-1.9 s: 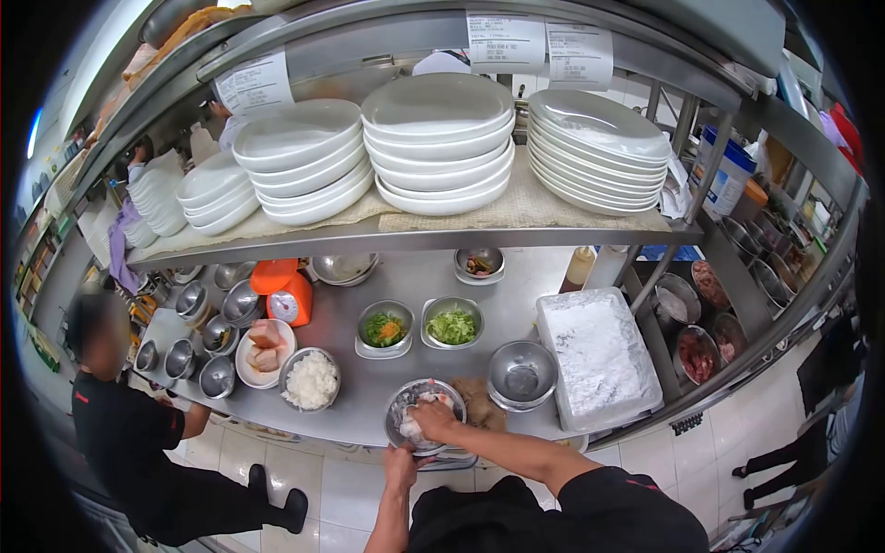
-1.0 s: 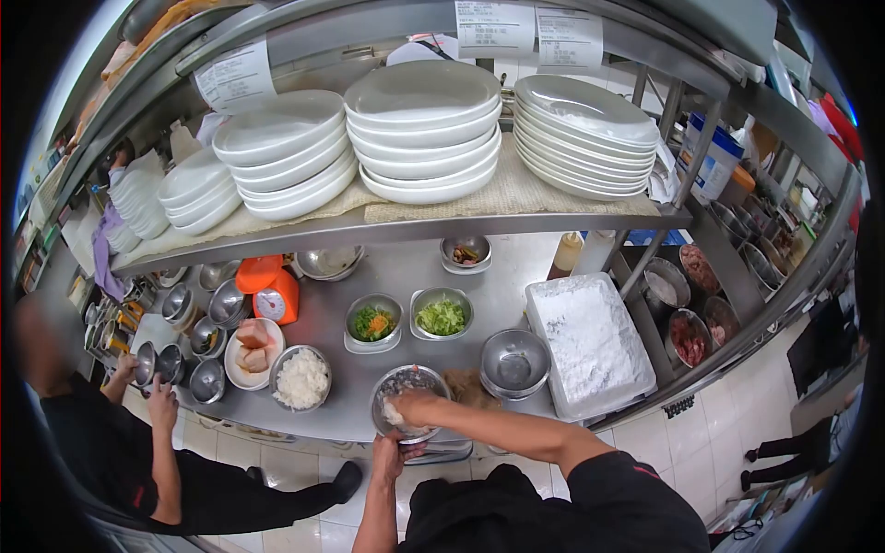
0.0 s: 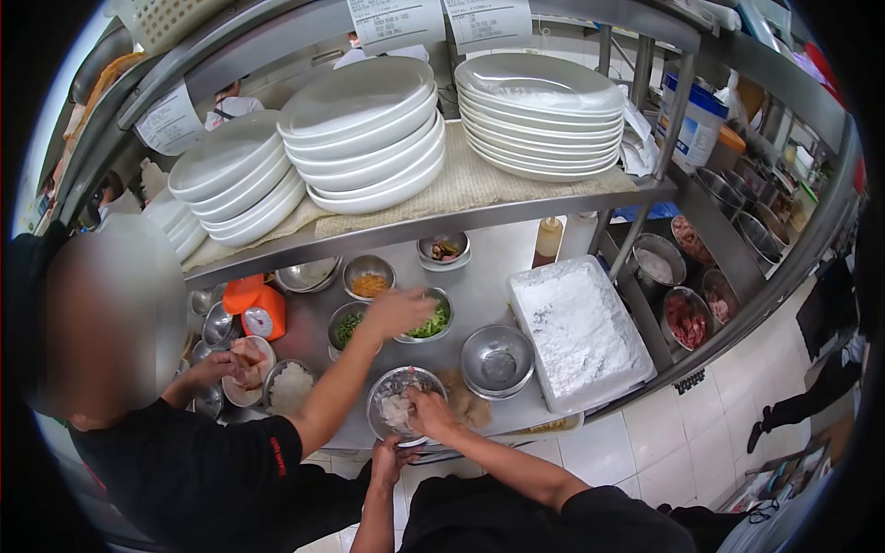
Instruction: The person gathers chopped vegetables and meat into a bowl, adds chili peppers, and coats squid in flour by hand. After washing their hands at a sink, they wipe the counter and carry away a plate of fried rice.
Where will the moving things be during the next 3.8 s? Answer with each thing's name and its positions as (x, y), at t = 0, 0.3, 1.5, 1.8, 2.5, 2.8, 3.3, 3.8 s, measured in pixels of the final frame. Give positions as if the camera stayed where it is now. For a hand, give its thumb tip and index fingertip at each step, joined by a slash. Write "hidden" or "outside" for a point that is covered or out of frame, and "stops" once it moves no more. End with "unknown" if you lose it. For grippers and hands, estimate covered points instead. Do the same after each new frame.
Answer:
left hand: (396, 434)/(407, 431) (400, 437)/(411, 434) (457, 467)/(461, 467) (408, 465)/(416, 459) (417, 459)/(408, 449) (428, 472)/(414, 465) (413, 442)/(410, 437) (439, 444)/(442, 463)
right hand: (414, 412)/(408, 395) (417, 417)/(405, 401) (698, 411)/(694, 409) (696, 413)/(693, 411) (723, 296)/(724, 301) (721, 302)/(722, 307) (724, 308)/(726, 315) (753, 341)/(748, 343)

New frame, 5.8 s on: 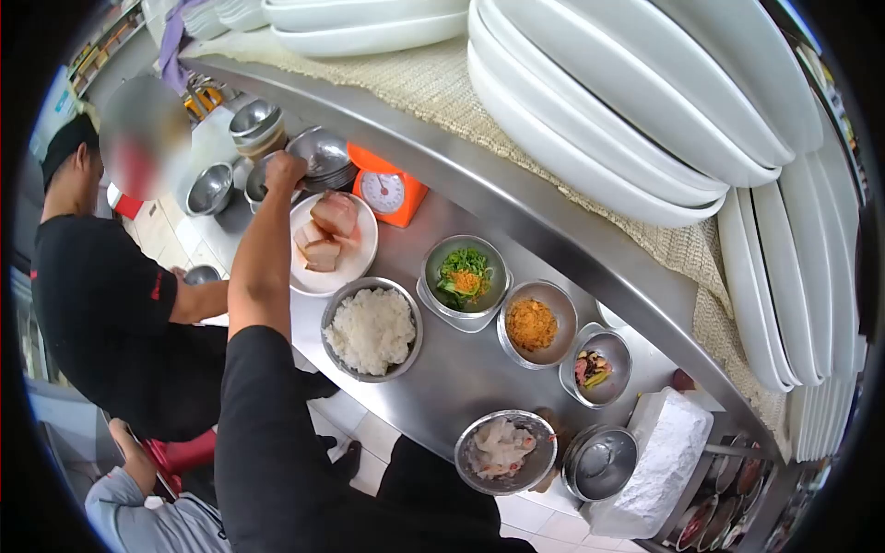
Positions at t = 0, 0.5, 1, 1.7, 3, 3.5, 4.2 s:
steel mixing bowl for sliced meat: hidden (277, 134) (583, 505) outside outside outside (527, 431)

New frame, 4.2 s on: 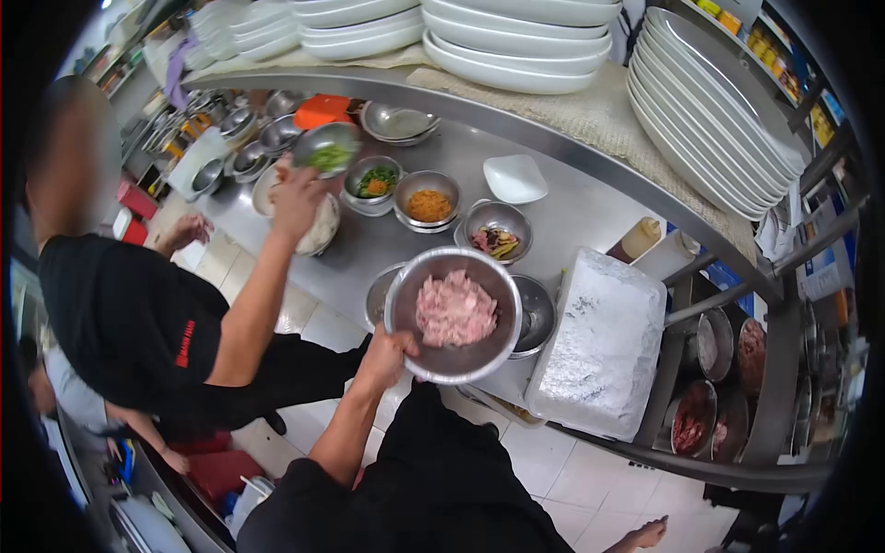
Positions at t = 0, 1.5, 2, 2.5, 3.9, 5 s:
steel mixing bowl for sliced meat: (452, 314) hidden hidden (307, 111) (588, 365) (511, 369)

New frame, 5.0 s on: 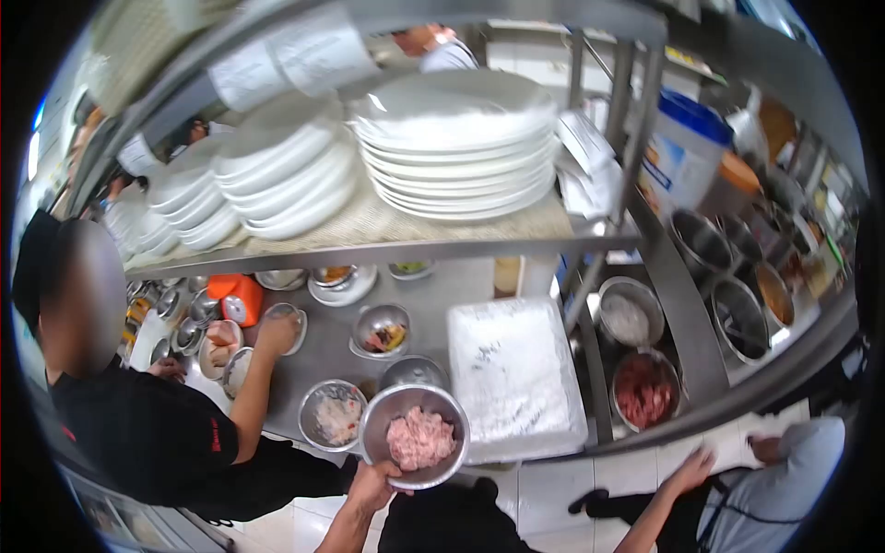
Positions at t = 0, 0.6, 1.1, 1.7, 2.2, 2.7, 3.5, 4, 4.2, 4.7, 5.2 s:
steel mixing bowl for sliced meat: (413, 435) (403, 436) (428, 417) (500, 396) (506, 388) (516, 399) (499, 387) (501, 390) (504, 392) (489, 389) (464, 400)
left hand: (397, 466)/(399, 443) (383, 464)/(385, 446) (406, 445)/(412, 431) (482, 418)/(487, 405) (486, 411)/(493, 394) (491, 414)/(497, 396) (476, 411)/(486, 395) (476, 408)/(484, 393) (477, 410)/(488, 401) (462, 406)/(464, 393) (446, 416)/(460, 419)
right hand: (705, 442)/(707, 439) (472, 423)/(468, 408) (508, 446)/(507, 431) (515, 402)/(503, 375) (514, 400)/(510, 356) (506, 407)/(507, 370) (498, 408)/(491, 365) (504, 413)/(493, 368) (515, 406)/(502, 364) (476, 407)/(468, 370) (483, 414)/(469, 365)

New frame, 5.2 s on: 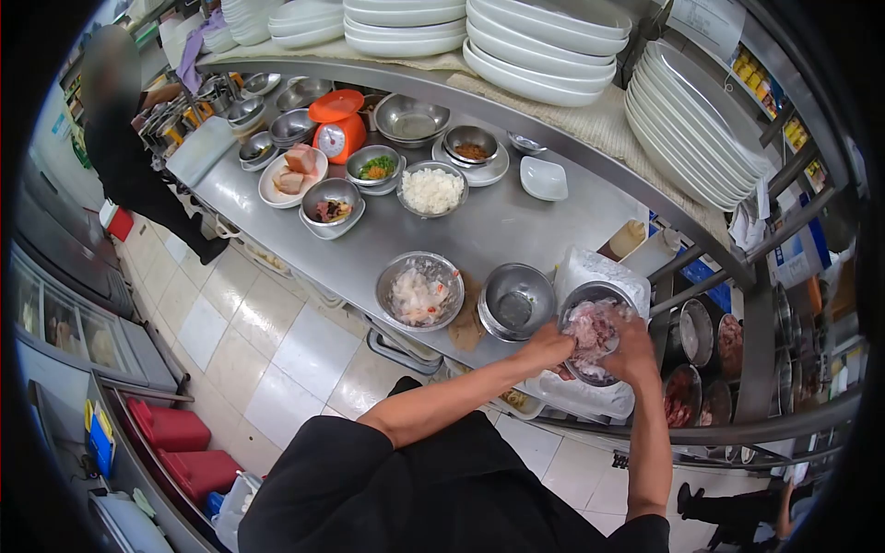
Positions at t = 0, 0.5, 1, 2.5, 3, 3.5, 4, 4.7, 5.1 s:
steel bowl of floured squid: (419, 290) (419, 290) (419, 290) (315, 290) (313, 290) (347, 261) (309, 189) (280, 200) (304, 198)
steel mixing bowl for sliced meat: (599, 332) (591, 323) (431, 275) (312, 282) (304, 278) (336, 246) (299, 176) (271, 187) (297, 186)
left hand: (578, 340)/(581, 348) (566, 337)/(568, 337) (412, 297)/(420, 289) (290, 285)/(307, 277) (269, 283)/(278, 279) (263, 238)/(265, 237) (225, 357)/(222, 357) (151, 85)/(151, 74) unknown
right hand: (599, 351)/(607, 303) (602, 336)/(607, 288) (449, 282)/(450, 256) (399, 233)/(397, 234) (337, 288)/(336, 276) (336, 259)/(343, 257) (300, 203)/(300, 213) (273, 195)/(275, 203) (296, 194)/(299, 200)

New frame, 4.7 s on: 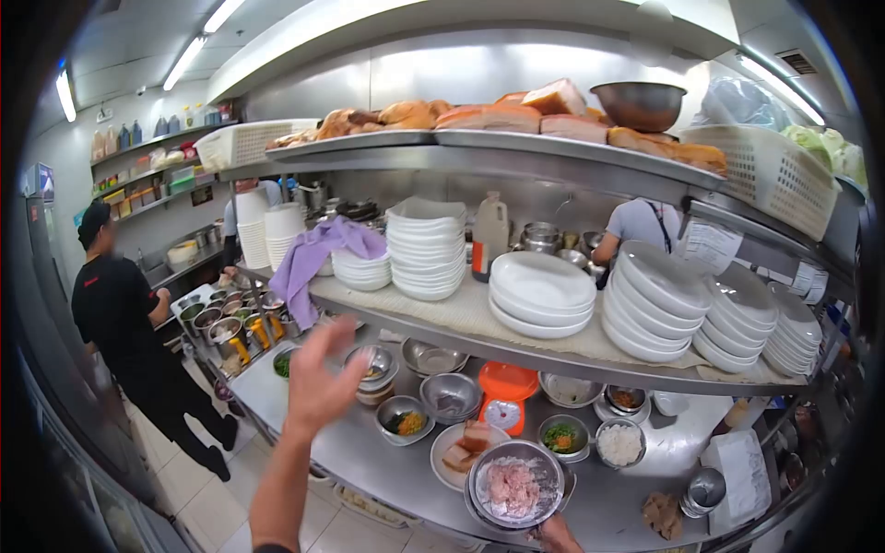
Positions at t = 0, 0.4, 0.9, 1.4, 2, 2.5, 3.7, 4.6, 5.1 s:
steel bowl of floured squid: (510, 492) (543, 485) (557, 483) (570, 486) (585, 488) (587, 480) (331, 412) (221, 331) (222, 317)
steel mixing bowl for sliced meat: (516, 485) (550, 479) (564, 476) (577, 480) (591, 483) (593, 475) (335, 403) (222, 321) (222, 309)
chunk of pork belly: (476, 437) (476, 437) (476, 437) (476, 437) (469, 427) (460, 430) (227, 388) (159, 342) (169, 321)
left hand: (366, 356)/(351, 329) (533, 117)/(521, 87) (520, 111)/(521, 97) unknown
right hand: (533, 495)/(522, 499) (560, 488)/(551, 491) (579, 482)/(570, 484) unknown

